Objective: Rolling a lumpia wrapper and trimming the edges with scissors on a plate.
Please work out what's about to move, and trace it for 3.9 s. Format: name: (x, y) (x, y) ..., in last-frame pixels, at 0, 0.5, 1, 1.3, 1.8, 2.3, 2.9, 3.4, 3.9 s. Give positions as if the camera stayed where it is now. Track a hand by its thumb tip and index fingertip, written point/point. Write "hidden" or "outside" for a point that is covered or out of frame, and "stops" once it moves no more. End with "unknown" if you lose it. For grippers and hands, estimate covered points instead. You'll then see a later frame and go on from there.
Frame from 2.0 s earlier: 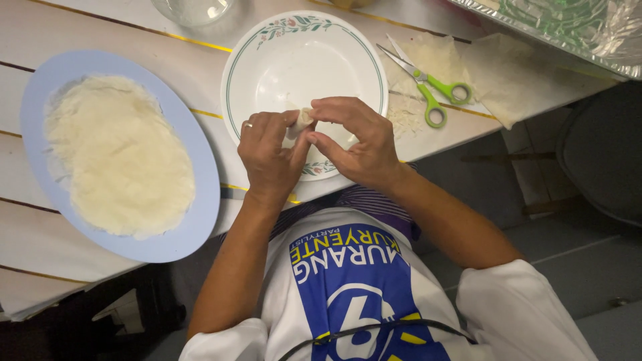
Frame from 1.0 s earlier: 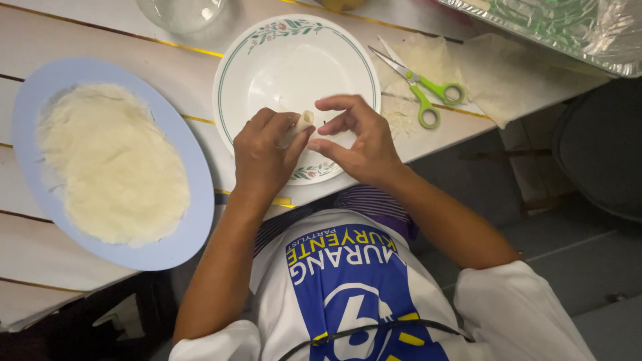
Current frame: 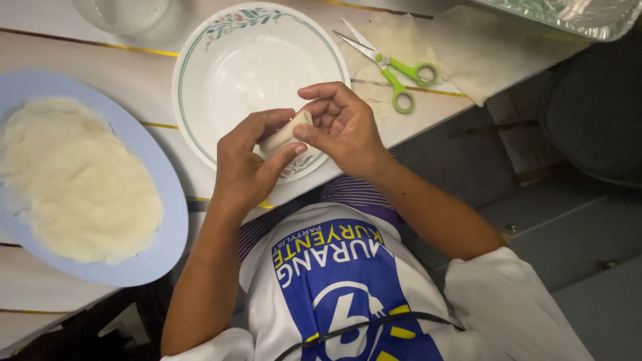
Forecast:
rolled lumpia: (286, 133) (305, 125) (311, 126) (311, 131) (311, 144) (325, 132) (323, 109) (316, 91) (314, 97)
left hand: (304, 147)/(290, 114) (319, 133)/(311, 107) (319, 133)/(310, 113) (322, 137)/(317, 117) (321, 147)/(320, 131) (325, 121)/(328, 113) (318, 96)/(319, 95) (308, 78)/(308, 73) (303, 94)/(303, 86)
right hand: (300, 130)/(306, 92) (318, 134)/(338, 82) (332, 126)/(335, 111) (332, 128)/(334, 120) (331, 141)/(329, 132) (333, 147)/(331, 129) (357, 145)/(352, 101) (353, 109)/(368, 84) (345, 109)/(356, 97)

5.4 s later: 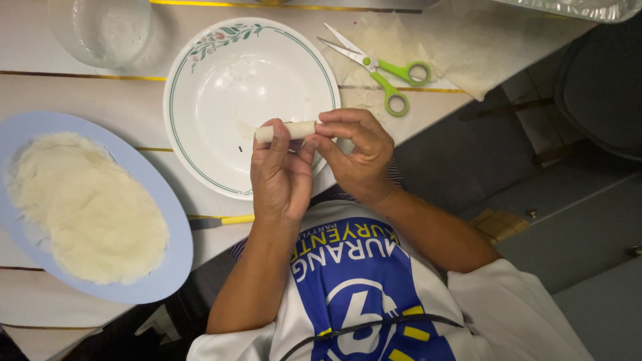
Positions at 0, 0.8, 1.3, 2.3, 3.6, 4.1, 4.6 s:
rolled lumpia: (288, 131) (287, 128) (279, 116) outside hidden hidden hidden
left hand: (279, 126)/(278, 122) (278, 122)/(277, 120) (273, 105)/(270, 103) outside outside outside unknown
right hand: (310, 135)/(318, 124) (306, 132)/(316, 122) (313, 143)/(330, 116) (431, 68)/(458, 47) (420, 64)/(445, 46) (416, 64)/(442, 46) (424, 66)/(446, 48)

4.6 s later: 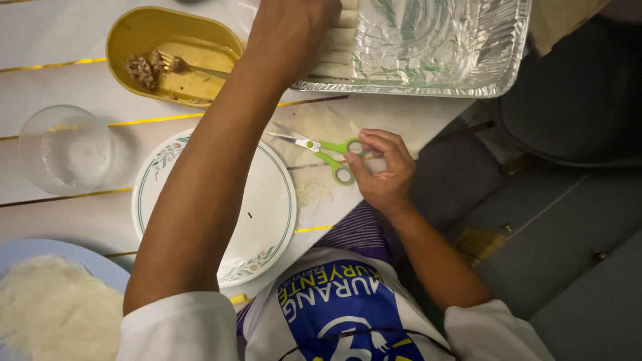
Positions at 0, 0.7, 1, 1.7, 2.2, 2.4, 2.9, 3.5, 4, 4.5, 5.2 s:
rolled lumpia: hidden (332, 29) (264, 135) (203, 251) (189, 262) (191, 261) (204, 255) (226, 245) (230, 236) (231, 234) (228, 229)
right hand: (349, 153)/(362, 137) (351, 154)/(364, 139) (349, 160)/(359, 148) (206, 258)/(200, 250) (195, 260)/(190, 258) (196, 258)/(193, 255) (216, 249)/(213, 243) (241, 237)/(234, 235) (322, 186)/(326, 173) (333, 177)/(335, 159) (340, 172)/(331, 146)

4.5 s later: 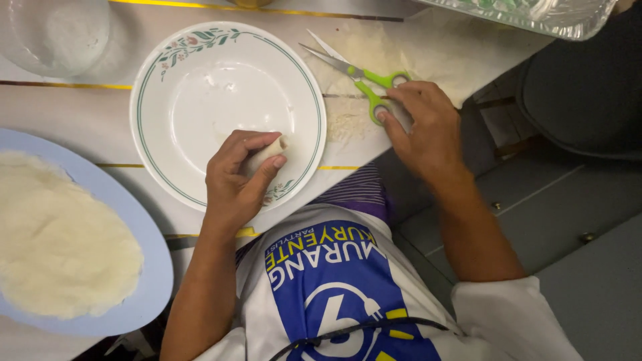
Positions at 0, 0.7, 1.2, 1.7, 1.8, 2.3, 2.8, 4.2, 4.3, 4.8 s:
rolled lumpia: (266, 153) (266, 147) (296, 123) (312, 105) (311, 103) (315, 108) (312, 110) (316, 122) stops
green-handled scissors: (362, 77) (364, 76) (373, 96) (360, 141) (357, 141) (378, 129) (363, 135) (350, 159) stops
left hand: (282, 156)/(276, 135) (280, 152)/(273, 125) (312, 129)/(304, 105) (329, 110)/(318, 90) (328, 109)/(317, 88) (333, 114)/(319, 95) (329, 115)/(318, 96) (335, 126)/(327, 108) stops
right hand: (381, 112)/(388, 90) (388, 107)/(386, 74) (391, 146)/(387, 107) (382, 184)/(364, 161) (378, 184)/(359, 162) (398, 182)/(371, 130) (380, 182)/(359, 146) (368, 206)/(350, 184) stops

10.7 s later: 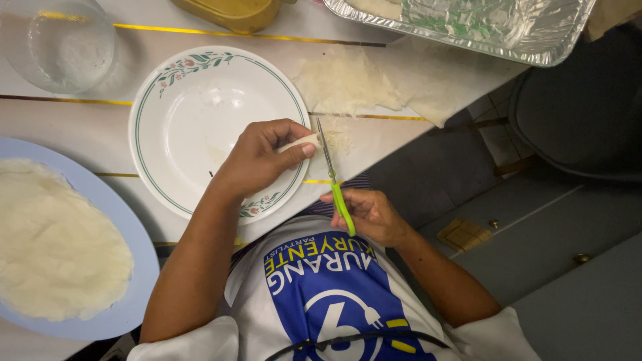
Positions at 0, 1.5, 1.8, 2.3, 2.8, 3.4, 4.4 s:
rolled lumpia: (300, 143) (298, 152) (299, 153) (301, 154) (302, 152) (301, 151) (305, 157)
green-handled scissors: (333, 180) (355, 143) (339, 144) (339, 141) (341, 137) (342, 132) (341, 137)
right hand: (339, 222)/(324, 200) (357, 202)/(337, 148) (348, 206)/(327, 150) (349, 198)/(327, 152) (348, 191)/(327, 151) (353, 185)/(326, 148) (354, 190)/(330, 154)

